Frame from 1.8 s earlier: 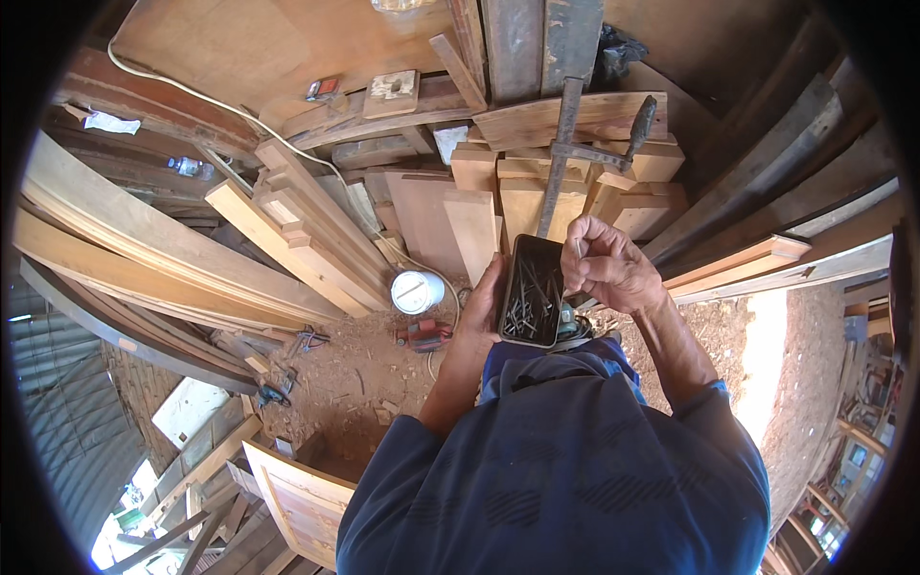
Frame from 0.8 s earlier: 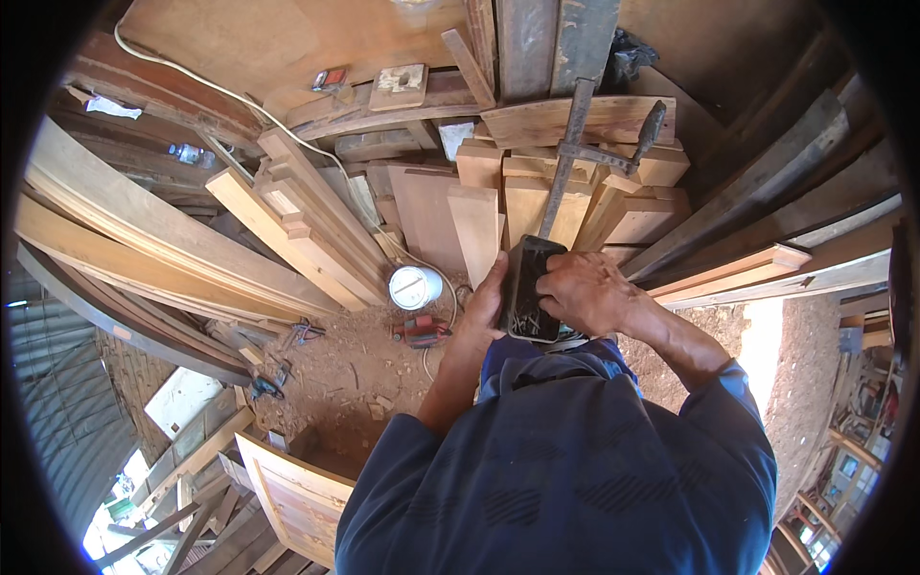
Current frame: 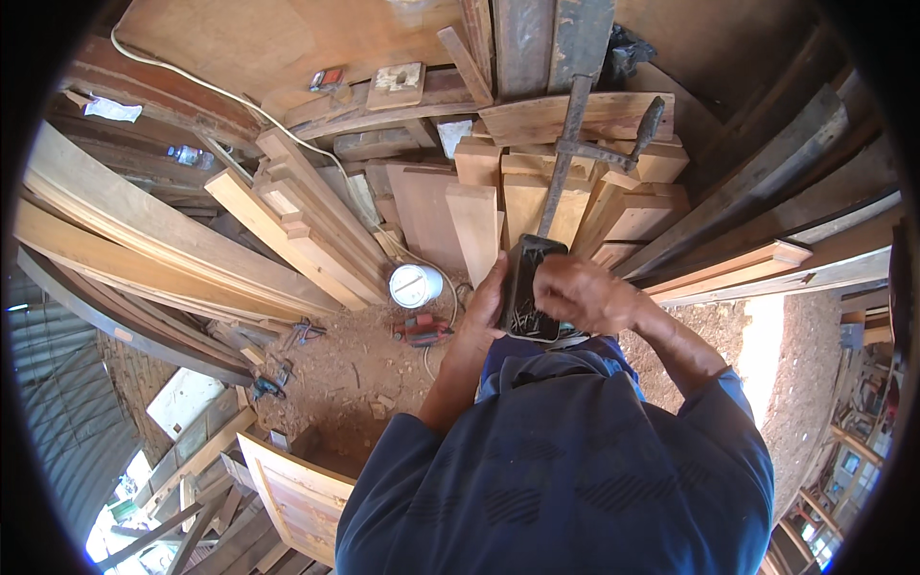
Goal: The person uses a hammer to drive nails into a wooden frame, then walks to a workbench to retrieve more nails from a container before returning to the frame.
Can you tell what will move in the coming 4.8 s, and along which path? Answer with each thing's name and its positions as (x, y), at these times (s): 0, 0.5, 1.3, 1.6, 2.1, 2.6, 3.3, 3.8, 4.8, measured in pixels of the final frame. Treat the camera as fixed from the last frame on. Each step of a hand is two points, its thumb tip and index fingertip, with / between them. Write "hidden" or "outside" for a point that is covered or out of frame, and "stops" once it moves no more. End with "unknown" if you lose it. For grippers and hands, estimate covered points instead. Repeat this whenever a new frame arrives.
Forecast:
right hand: (547, 310)/(552, 301) (562, 269)/(563, 274) (552, 320)/(549, 311) (548, 320)/(545, 310) (533, 290)/(537, 286) (552, 250)/(554, 257) (534, 310)/(530, 304) (537, 273)/(535, 274) (542, 249)/(535, 237)

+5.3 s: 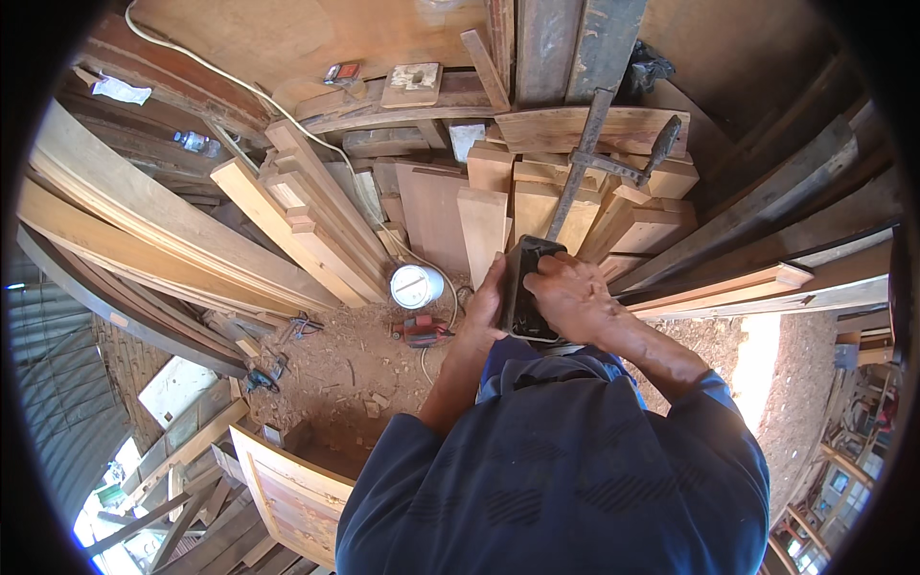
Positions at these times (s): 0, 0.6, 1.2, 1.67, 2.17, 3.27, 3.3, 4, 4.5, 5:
black rectangular nail container: (530, 287) (533, 284) (543, 284) (544, 286) (541, 286) (548, 293) (549, 293) (557, 298) stops
left hand: (497, 253)/(532, 252) (497, 250)/(531, 252) (505, 248)/(544, 248) (509, 251)/(548, 256) (497, 247)/(535, 249) (514, 252)/(547, 255) (515, 251)/(548, 254) (519, 252)/(559, 258) stops
right hand: (539, 301)/(539, 294) (554, 265)/(552, 267) (552, 320)/(546, 316) (548, 336)/(536, 325) (583, 312)/(576, 303) (565, 298)/(560, 285) (565, 298)/(559, 286) (587, 283)/(581, 274) (562, 319)/(565, 308) (563, 298)/(571, 285)

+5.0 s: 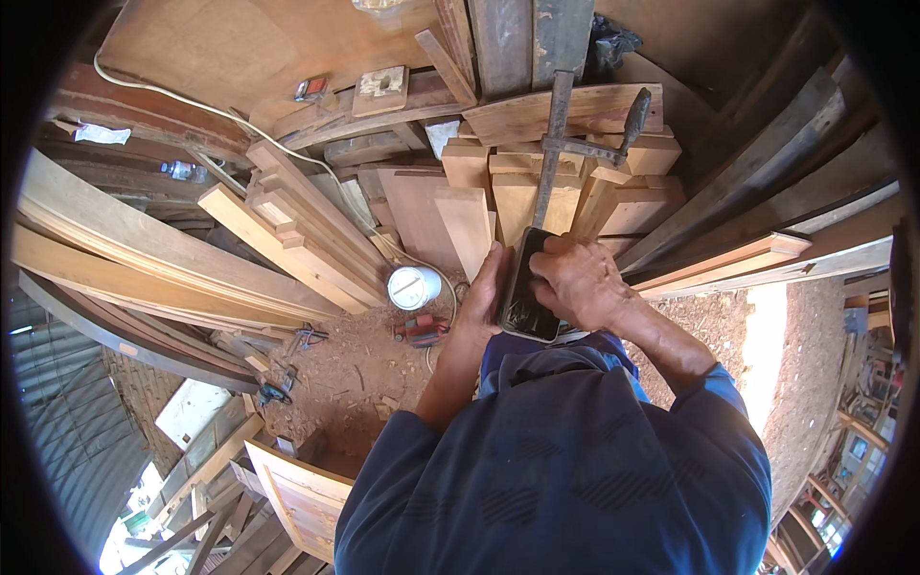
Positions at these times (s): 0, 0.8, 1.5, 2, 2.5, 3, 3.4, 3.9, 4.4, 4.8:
black rectangular nail container: (530, 285) (530, 285) (528, 282) (516, 272) (428, 212) (371, 106) (374, 78) stops
left hand: (496, 242)/(535, 245) (499, 243)/(539, 248) (491, 241)/(529, 249) (485, 246)/(530, 245) (401, 210)/(426, 191) (356, 112)/(370, 116) (366, 79)/(372, 87) (460, 232)/(467, 230) (500, 323)/(517, 317) (494, 382)/(517, 375)
right hand: (541, 290)/(549, 277) (553, 308)/(543, 303) (538, 298)/(534, 289) (529, 292)/(535, 286) (546, 238)/(535, 225) (561, 285)/(553, 286) (580, 310)/(573, 310) (538, 267)/(533, 270) (506, 376)/(504, 341) (549, 406)/(542, 379)

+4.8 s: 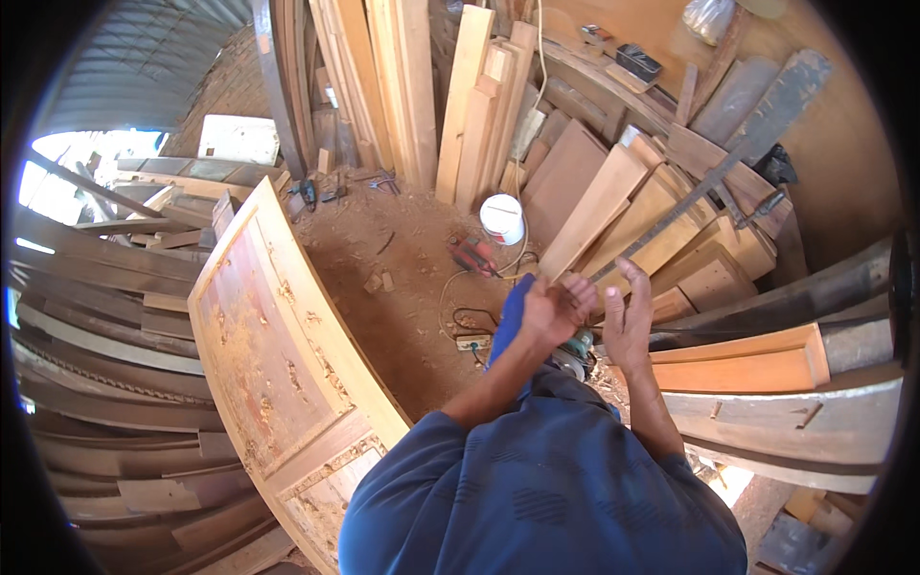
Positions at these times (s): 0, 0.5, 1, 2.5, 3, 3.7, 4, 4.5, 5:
hammer with wooden handle: hidden hidden hidden (393, 176) (312, 150) (262, 268) (286, 311) (452, 442) (555, 529)
small bunch of nails: hidden hidden hidden hidden hidden hidden (378, 271) (505, 368) (615, 450)
left hand: (552, 273)/(578, 279) (363, 229)/(367, 244) (272, 240)/(280, 254) (262, 250)/(269, 251) (275, 236)/(280, 239) (340, 261)/(340, 257) (377, 282)/(373, 280) (509, 373)/(503, 374) (625, 458)/(622, 458)
right hand: (612, 290)/(621, 266) (509, 244)/(510, 243) (362, 160)/(368, 161) (386, 181)/(387, 184) (315, 159)/(321, 158) (276, 250)/(278, 248) (296, 280)/(295, 279) (447, 417)/(444, 419) (551, 515)/(542, 512)

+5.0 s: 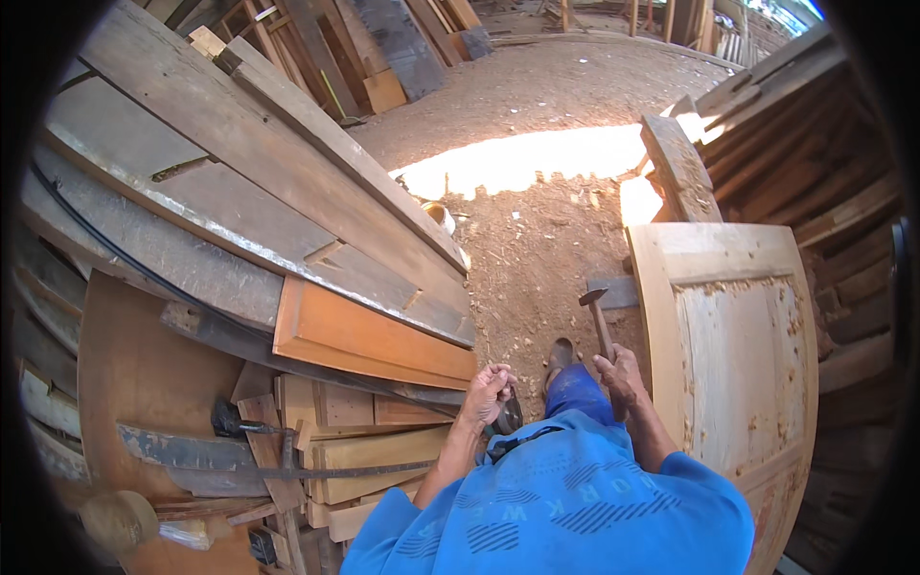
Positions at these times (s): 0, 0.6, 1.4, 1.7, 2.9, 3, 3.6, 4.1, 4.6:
hammer with wooden handle: (604, 336) (554, 184) (539, 137) (538, 141) (378, 76) (366, 76) (336, 100) (264, 136) (257, 159)
small bunch of nails: (509, 384) (491, 187) hidden hidden hidden hidden hidden hidden hidden
left hand: (506, 371)/(509, 368) (485, 179)/(487, 182) (509, 146)/(509, 150) (519, 147)/(519, 151) (384, 84)/(388, 85) (374, 83)/(378, 86) (303, 117)/(305, 119) (262, 160)/(264, 162) (222, 180)/(223, 182)
right hand: (598, 358)/(603, 362) (547, 195)/(552, 201) (532, 145)/(540, 148) (527, 148)/(536, 152) (385, 76)/(388, 78) (373, 77)/(374, 79) (340, 97)/(340, 99) (266, 135)/(269, 136) (261, 158)/(262, 155)

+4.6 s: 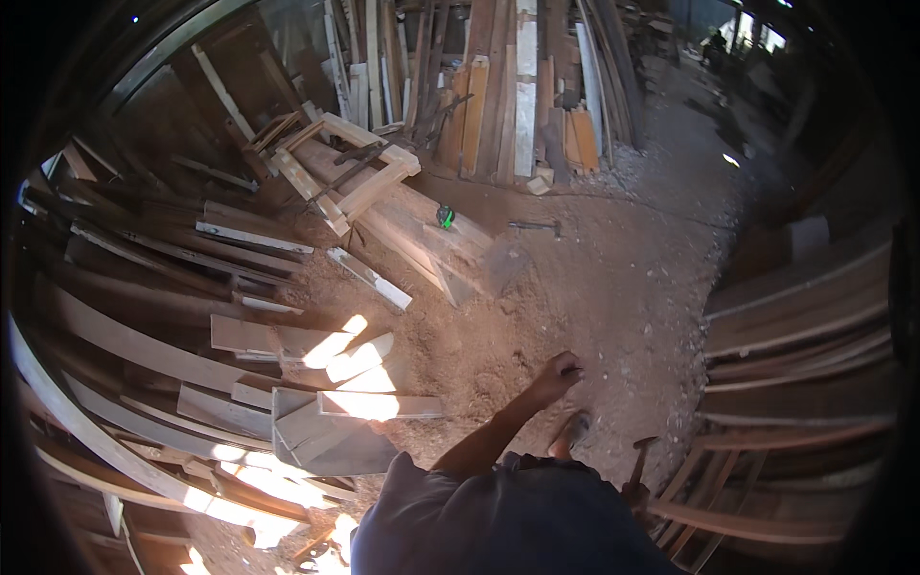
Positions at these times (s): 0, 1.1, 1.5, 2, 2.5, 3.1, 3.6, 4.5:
hammer with wooden handle: (637, 470) (545, 167) (455, 119) (422, 122) (432, 164) (422, 169) (419, 133) (415, 150)
left hand: (582, 375)/(578, 372) (475, 180)/(474, 181) (414, 173)/(416, 174) (401, 176)/(401, 180) (380, 181)/(380, 186) (378, 186)/(379, 190) (402, 176)/(402, 179) (408, 170)/(403, 175)
right hand: (626, 482)/(628, 489) (546, 168)/(543, 172) (469, 123)/(462, 121) (432, 121)/(430, 126) (448, 153)/(442, 155) (436, 160)/(427, 163) (429, 131)/(430, 138) (428, 146)/(417, 145)

